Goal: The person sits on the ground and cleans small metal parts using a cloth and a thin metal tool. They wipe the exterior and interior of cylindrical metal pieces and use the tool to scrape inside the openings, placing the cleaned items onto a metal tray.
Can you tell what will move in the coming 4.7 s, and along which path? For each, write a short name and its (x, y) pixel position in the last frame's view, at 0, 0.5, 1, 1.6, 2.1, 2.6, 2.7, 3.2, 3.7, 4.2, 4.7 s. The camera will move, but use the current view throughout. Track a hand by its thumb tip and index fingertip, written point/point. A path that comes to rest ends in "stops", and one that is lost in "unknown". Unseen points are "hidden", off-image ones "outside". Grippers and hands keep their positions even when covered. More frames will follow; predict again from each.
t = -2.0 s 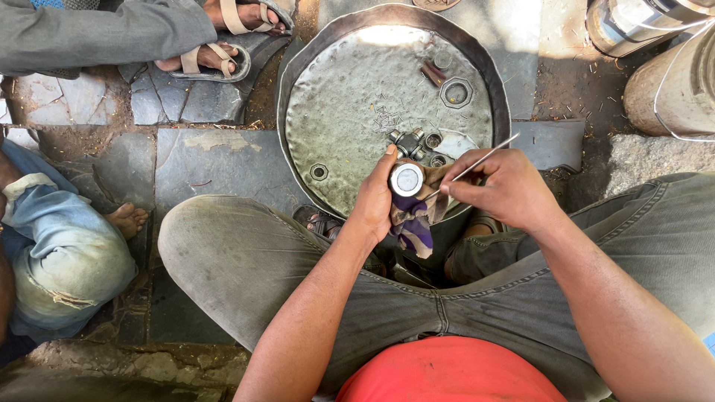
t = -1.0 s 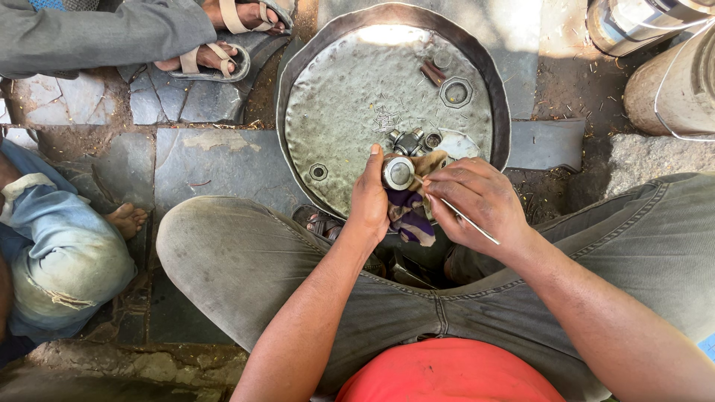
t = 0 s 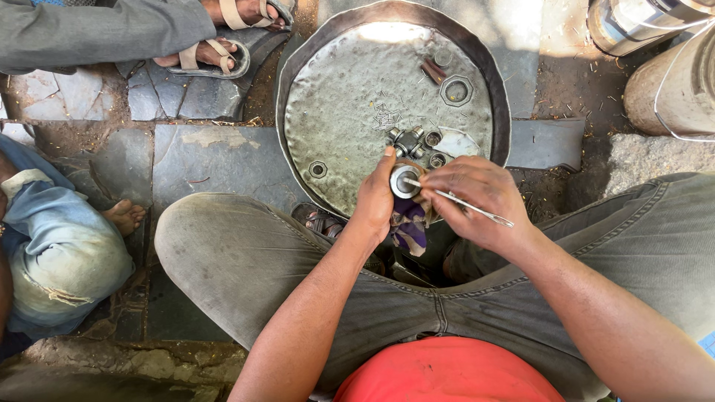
cylindrical metal bearing cup: (406, 181) (409, 186) (410, 189) (411, 189) (411, 189) (412, 192) (411, 193) (413, 193) (414, 194) (408, 185) (385, 172)
purple and beige cloth: (410, 224) (409, 229) (409, 231) (409, 232) (409, 232) (407, 234) (406, 235) (406, 234) (406, 235) (412, 222) (408, 200)
thin metal tool: (459, 202) (463, 201) (464, 202) (463, 203) (461, 204) (461, 204) (461, 208) (462, 208) (464, 209) (475, 182) (469, 161)
left hand: (387, 150)/(414, 167) (396, 154)/(419, 175) (399, 155)/(421, 176) (400, 156)/(422, 177) (399, 156)/(422, 176) (401, 157)/(423, 180) (402, 158)/(423, 181) (405, 159)/(424, 180) (406, 159)/(425, 179) (396, 149)/(418, 174) (366, 142)/(398, 169)
right hand: (425, 196)/(427, 186) (428, 204)/(427, 191) (430, 205)/(428, 193) (431, 204)/(428, 193) (429, 205)/(427, 194) (431, 209)/(427, 197) (431, 209)/(426, 197) (431, 215)/(427, 201) (437, 216)/(432, 204) (453, 200)/(454, 191) (472, 162)/(464, 156)

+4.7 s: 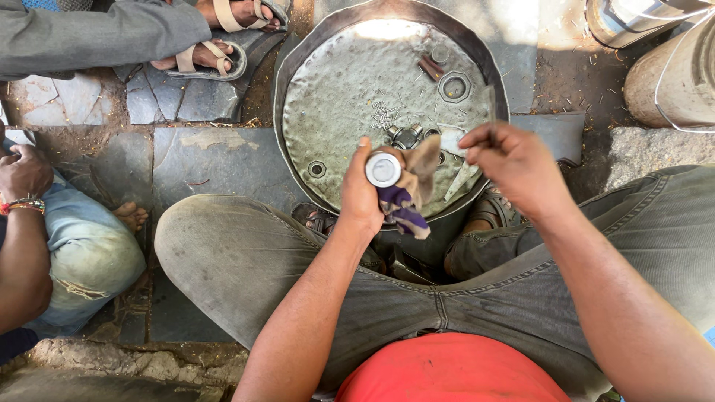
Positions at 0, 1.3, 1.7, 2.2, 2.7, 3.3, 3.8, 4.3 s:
cylindrical metal bearing cup: (383, 170) (416, 192) (413, 196) (412, 197) (417, 200) (414, 196) (411, 195) (405, 194)
purple and beige cloth: (407, 197) (411, 224) (412, 228) (411, 229) (413, 228) (411, 222) stops
thin metal tool: (467, 156) (424, 178) (414, 186) (410, 191) (416, 192) (428, 169) (425, 172) (409, 188)
left hand: (363, 140)/(396, 166) (399, 161)/(417, 183) (403, 160)/(422, 185) (403, 159)/(418, 183) (408, 166)/(420, 195) (403, 164)/(410, 195) (396, 166)/(405, 192) (387, 163)/(408, 184)
right hand: (471, 157)/(462, 151) (425, 186)/(425, 175) (423, 198)/(421, 182) (420, 201)/(414, 182) (424, 197)/(422, 186) (426, 188)/(438, 180) (425, 191)/(436, 182) (417, 199)/(426, 190)

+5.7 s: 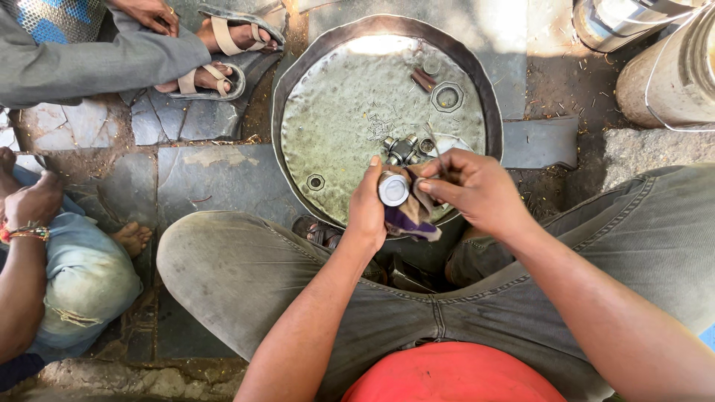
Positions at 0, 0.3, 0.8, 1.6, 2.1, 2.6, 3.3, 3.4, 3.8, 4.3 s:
cylindrical metal bearing cup: (393, 189) (393, 186) (400, 185) (411, 189) (416, 202) (413, 201) (406, 194) stops
purple and beige cloth: (414, 213) (419, 208) (420, 213) (417, 222) (420, 228) (419, 228) (415, 236) stops
thin metal tool: (438, 168) (458, 148) (441, 161) (427, 172) (420, 184) (419, 179) (402, 201) (400, 204) (415, 186) (405, 194)
left hand: (374, 161)/(400, 175) (375, 152)/(405, 177) (380, 152)/(411, 171) (388, 161)/(414, 175) (400, 172)/(418, 188) (397, 169)/(418, 191) (395, 167)/(417, 186) (393, 166)/(416, 183) (387, 165)/(412, 180) (392, 164)/(414, 186)
right hand: (426, 185)/(426, 177) (447, 176)/(445, 167) (440, 186)/(432, 171) (425, 192)/(431, 183) (422, 194)/(426, 183) (422, 191)/(426, 183) (407, 208)/(410, 198) (405, 212)/(411, 202) (418, 196)/(420, 187) (406, 204)/(409, 194)

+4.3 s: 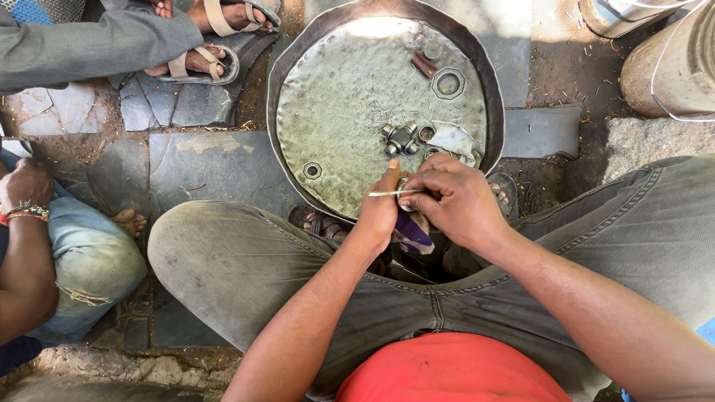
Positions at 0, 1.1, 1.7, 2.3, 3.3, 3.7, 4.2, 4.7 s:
purple and beige cloth: (413, 229) (427, 224) (429, 225) (430, 227) (429, 227) (433, 219) (437, 210) (438, 222)
thin metal tool: (404, 192) (431, 169) (426, 165) (423, 169) (422, 170) (505, 124) (477, 157) (465, 151)
left hand: (392, 162)/(414, 183) (397, 164)/(419, 176) (391, 160)/(420, 172) (394, 164)/(422, 175) (392, 162)/(420, 175) (393, 160)/(422, 177) (389, 156)/(423, 190) (408, 162)/(426, 198)
right hand: (406, 202)/(409, 191) (430, 188)/(434, 177) (432, 180)/(428, 172) (432, 182)/(428, 174) (429, 183)/(426, 176) (502, 125)/(493, 120) (465, 166)/(458, 176) (452, 157)/(451, 174)

